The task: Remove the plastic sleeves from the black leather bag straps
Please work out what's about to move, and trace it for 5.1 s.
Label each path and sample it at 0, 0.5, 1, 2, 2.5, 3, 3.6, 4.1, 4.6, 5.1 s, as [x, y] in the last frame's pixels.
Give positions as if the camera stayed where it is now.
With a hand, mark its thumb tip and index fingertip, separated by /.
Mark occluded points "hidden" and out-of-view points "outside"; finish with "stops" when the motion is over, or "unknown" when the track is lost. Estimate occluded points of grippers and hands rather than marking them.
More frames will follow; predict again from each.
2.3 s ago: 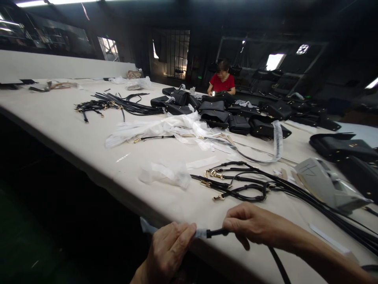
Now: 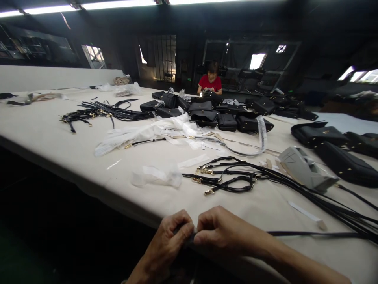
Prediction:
black leather strap with gold clasps: [278, 234] [209, 192] [147, 168] [135, 142] [189, 145] [229, 129] [235, 138] stops
translucent plastic sleeve: [190, 243] hidden hidden [134, 135] [189, 145] [229, 129] [235, 138] stops
black leather strap with gold clasps: [208, 180] [208, 180] [208, 180] [208, 180] [208, 180] [208, 180] [206, 180] [200, 176] [202, 178] [221, 200]
translucent plastic sleeve: [157, 177] [157, 177] [157, 177] [157, 177] [157, 177] [157, 177] [162, 176] [123, 198] [58, 234] [177, 220]
right hand: [204, 241]/[207, 245] [306, 166]/[310, 166] unknown

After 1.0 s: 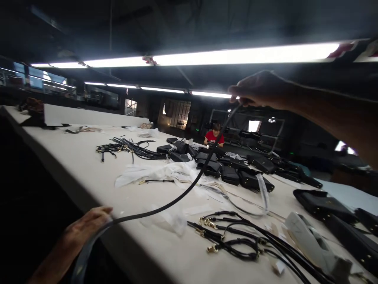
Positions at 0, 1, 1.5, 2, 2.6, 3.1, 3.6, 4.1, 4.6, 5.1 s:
black leather strap with gold clasps: [180, 197] [187, 180] [196, 192] [231, 183] [237, 192] stops
translucent plastic sleeve: hidden [187, 177] [196, 192] [231, 183] [237, 192] stops
black leather strap with gold clasps: [213, 235] [213, 235] [213, 235] [213, 235] [209, 234] [204, 227] [207, 227] [224, 244] [207, 254] [219, 241]
translucent plastic sleeve: [165, 221] [165, 221] [165, 221] [165, 221] [170, 218] [134, 233] [78, 257] [179, 275] outside outside
right hand: [231, 92]/[234, 102] [214, 108]/[211, 117] [290, 166]/[299, 182] [273, 193]/[274, 194] [226, 239]/[222, 238] [186, 224]/[185, 219] [185, 217]/[186, 223] [201, 235]/[201, 253] [191, 251]/[194, 260] [183, 257]/[188, 265]

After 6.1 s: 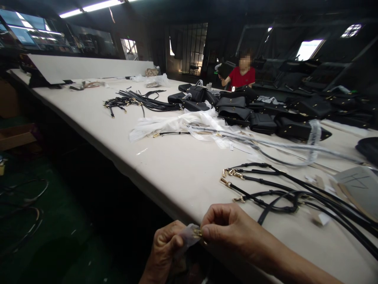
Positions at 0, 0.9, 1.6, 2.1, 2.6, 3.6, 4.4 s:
black leather strap with gold clasps: [263, 216] [260, 214] [252, 213] [252, 223] [251, 212] [218, 231] [217, 241]
translucent plastic sleeve: [188, 237] [192, 240] [194, 243] [200, 256] [201, 253] [198, 239] [208, 243]
left hand: [181, 236]/[188, 246] [197, 244]/[199, 248] [200, 243]/[199, 232] [202, 238]/[199, 247] [197, 249]/[205, 242] [200, 246]/[201, 255] [208, 248]/[210, 245]
right hand: [202, 237]/[207, 237] [216, 241]/[221, 245] [210, 239]/[216, 246] [212, 248]/[212, 252] [225, 258]/[223, 266] [231, 230]/[233, 237] [224, 242]/[230, 249]

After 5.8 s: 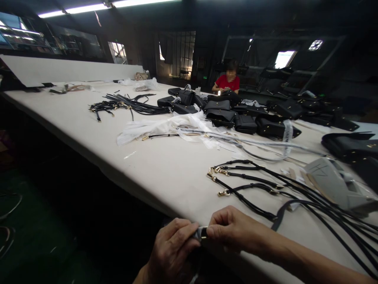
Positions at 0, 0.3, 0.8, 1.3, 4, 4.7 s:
black leather strap with gold clasps: [275, 225] [253, 217] [269, 223] [250, 217] [176, 148] hidden
translucent plastic sleeve: [197, 237] [197, 244] [193, 230] [194, 230] [121, 202] [47, 152]
left hand: [196, 244]/[202, 233] [202, 236]/[203, 245] [193, 228]/[190, 235] [188, 231]/[191, 244] [126, 173]/[134, 179] unknown
right hand: [206, 231]/[216, 242] [210, 248]/[213, 253] [203, 232]/[209, 245] [206, 243]/[207, 248] unknown

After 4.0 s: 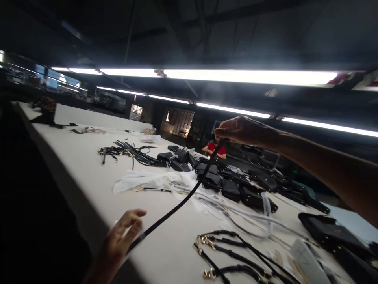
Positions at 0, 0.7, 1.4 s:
black leather strap with gold clasps: [183, 201] [171, 146] [170, 164]
translucent plastic sleeve: [127, 248] [141, 194] [167, 169]
left hand: [141, 218]/[139, 228] [181, 133]/[181, 137] [205, 111]/[202, 111]
right hand: [212, 135]/[219, 141] [218, 44]/[216, 49] [198, 99]/[205, 111]

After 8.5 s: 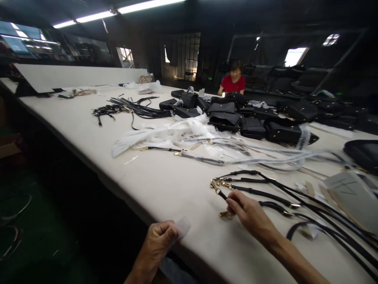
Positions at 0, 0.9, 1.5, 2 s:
translucent plastic sleeve: [177, 237] outside outside [141, 275]
black leather strap with gold clasps: [245, 211] [202, 278] [232, 249] [195, 223]
left hand: [178, 226]/[179, 247] [153, 275]/[172, 283] [182, 269]/[190, 267] [154, 235]/[157, 239]
right hand: [228, 199]/[229, 207] [200, 283]/outside [197, 259]/[203, 269] [201, 231]/[209, 248]

